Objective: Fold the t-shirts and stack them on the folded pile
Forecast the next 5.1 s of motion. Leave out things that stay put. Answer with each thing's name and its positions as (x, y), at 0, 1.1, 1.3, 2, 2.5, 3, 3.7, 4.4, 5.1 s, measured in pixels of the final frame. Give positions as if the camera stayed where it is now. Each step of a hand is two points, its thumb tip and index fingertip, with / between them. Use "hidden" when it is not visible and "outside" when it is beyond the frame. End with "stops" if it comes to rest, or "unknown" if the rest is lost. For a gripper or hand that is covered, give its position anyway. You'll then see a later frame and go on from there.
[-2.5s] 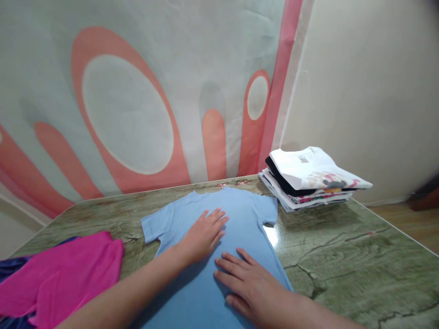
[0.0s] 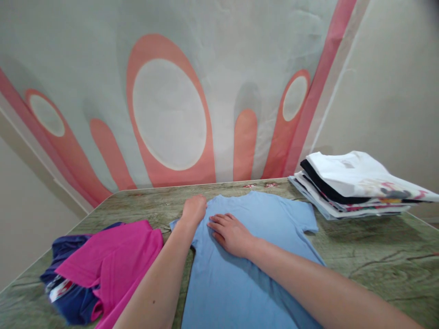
left hand: (206, 205)/(205, 206) (200, 200)/(202, 203) (200, 199)/(201, 200) (218, 204)/(219, 204) (229, 209)/(230, 200) (234, 210)/(235, 198) (234, 204)/(228, 196) (241, 215)/(241, 202) (232, 212)/(231, 201)
right hand: (214, 235)/(208, 225) (215, 234)/(209, 226) (215, 234)/(209, 225) (236, 211)/(231, 210) (233, 214)/(230, 204) (241, 209)/(239, 199) (247, 207)/(248, 197) (244, 215)/(240, 202) (256, 206)/(256, 196)

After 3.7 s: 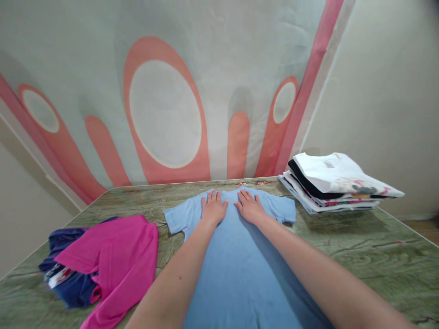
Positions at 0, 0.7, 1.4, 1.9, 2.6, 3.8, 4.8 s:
left hand: (226, 200)/(220, 192) (232, 209)/(232, 198) (223, 207)/(223, 197) unknown
right hand: (237, 202)/(239, 193) (234, 209)/(231, 198) (245, 201)/(246, 192) (248, 200)/(247, 192) (240, 209)/(234, 203) (240, 249)/(234, 255) unknown

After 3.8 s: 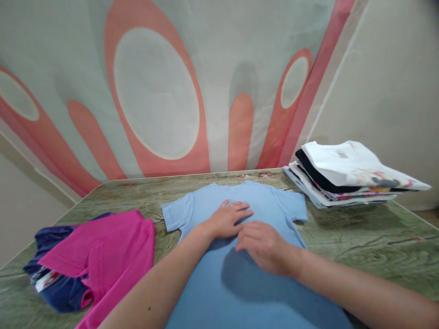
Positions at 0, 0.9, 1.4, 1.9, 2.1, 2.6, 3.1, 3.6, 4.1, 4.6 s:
left hand: (246, 222)/(253, 212) (250, 189)/(253, 179) (263, 192)/(266, 184) (252, 190)/(256, 180) (244, 203)/(247, 191) (226, 194)/(222, 183) (215, 200)/(211, 190) (221, 195)/(218, 184) (222, 190)/(214, 181) (217, 195)/(211, 186)

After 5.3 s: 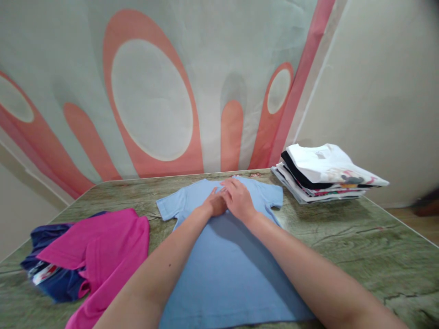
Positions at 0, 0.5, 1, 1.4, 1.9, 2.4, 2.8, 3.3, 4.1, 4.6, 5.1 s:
left hand: (231, 203)/(236, 195) (234, 202)/(237, 193) (232, 199)/(235, 188) (223, 199)/(224, 189) (207, 206)/(203, 195) (214, 210)/(215, 198) (228, 226)/(239, 217) (250, 291)/(270, 261) (235, 237)/(240, 218) (227, 272)/(235, 244) (223, 282)/(232, 249)
right hand: (229, 192)/(221, 185) (208, 324)/(188, 305) (212, 326)/outside (232, 215)/(229, 199) (243, 202)/(243, 191) (235, 211)/(231, 198) (239, 205)/(231, 197) (237, 207)/(231, 197) (238, 207)/(231, 197) (237, 245)/(229, 226) (254, 299)/(235, 272)

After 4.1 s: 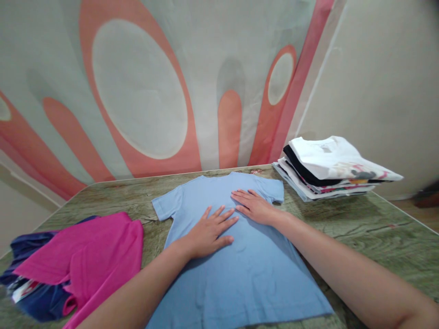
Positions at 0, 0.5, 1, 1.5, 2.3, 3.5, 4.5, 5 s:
left hand: (236, 242)/(241, 220) (228, 283)/(236, 250) (223, 296)/(232, 257) outside/(245, 327) (193, 229)/(198, 214) (211, 243)/(214, 221) outside/(243, 317) outside/(238, 313)
right hand: (238, 208)/(231, 197) (238, 250)/(228, 229) (259, 316)/(237, 284) outside unknown

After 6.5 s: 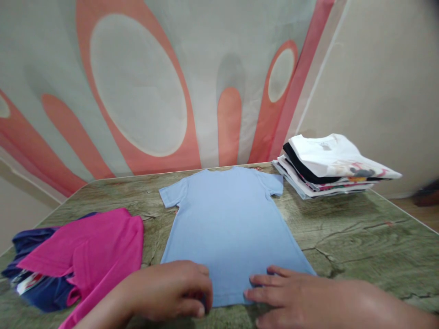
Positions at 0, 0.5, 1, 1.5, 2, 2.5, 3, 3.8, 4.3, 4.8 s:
left hand: (207, 317)/(211, 316) (192, 291)/(193, 293) (201, 239)/(202, 237) (196, 224)/(198, 214) (188, 220)/(193, 210) (191, 232)/(199, 224) (184, 224)/(194, 221) (178, 257)/(189, 244) (170, 251)/(182, 240) (189, 255)/(197, 228)
right hand: outside (280, 308)/(252, 289) (270, 253)/(264, 249) (265, 225)/(258, 215) (268, 216)/(262, 207) (273, 217)/(262, 215) (278, 221)/(267, 213) (306, 259)/(282, 248) (301, 265)/(278, 245) (294, 271)/(268, 244)

